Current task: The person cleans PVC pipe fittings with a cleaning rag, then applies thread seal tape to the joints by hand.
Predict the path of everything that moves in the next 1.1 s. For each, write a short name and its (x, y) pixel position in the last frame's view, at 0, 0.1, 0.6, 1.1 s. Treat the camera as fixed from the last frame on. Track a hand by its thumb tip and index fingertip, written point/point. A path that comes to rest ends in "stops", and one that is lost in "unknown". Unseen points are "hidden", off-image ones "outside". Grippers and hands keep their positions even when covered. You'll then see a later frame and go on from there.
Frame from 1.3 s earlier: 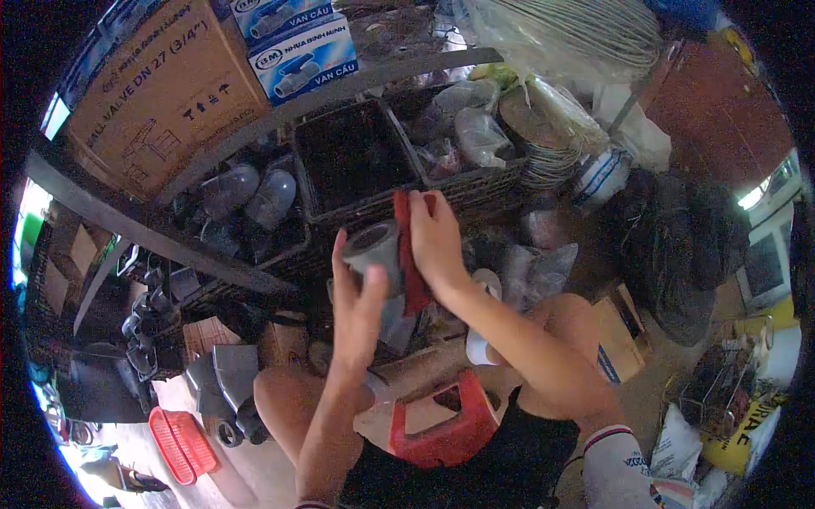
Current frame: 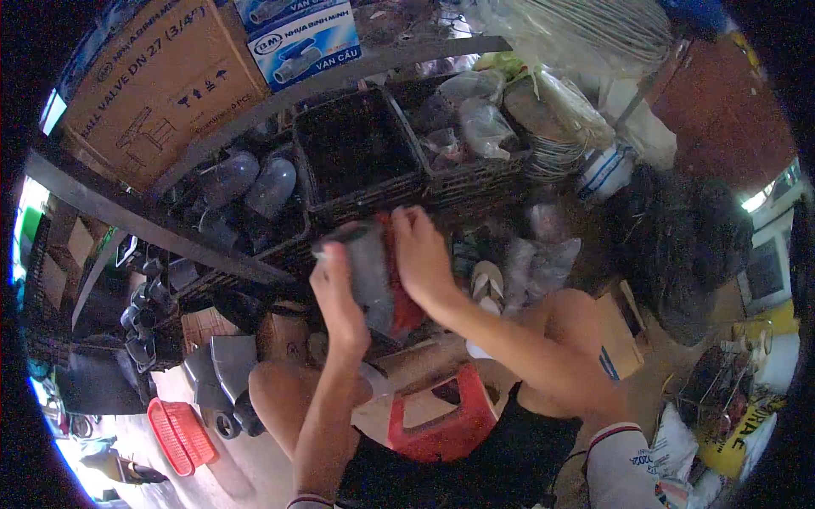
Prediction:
gray PVC pipe fitting: (363, 265) (343, 261) (355, 256) (375, 282)
red cleaning rag: (399, 286) (382, 290) (415, 276) (387, 245)
left hand: (325, 246)/(354, 238) (305, 242)/(345, 234) (304, 252)/(359, 227) (340, 252)/(353, 257)
right hand: (397, 209)/(396, 220) (383, 224)/(384, 231) (390, 208)/(394, 221) (389, 202)/(401, 216)

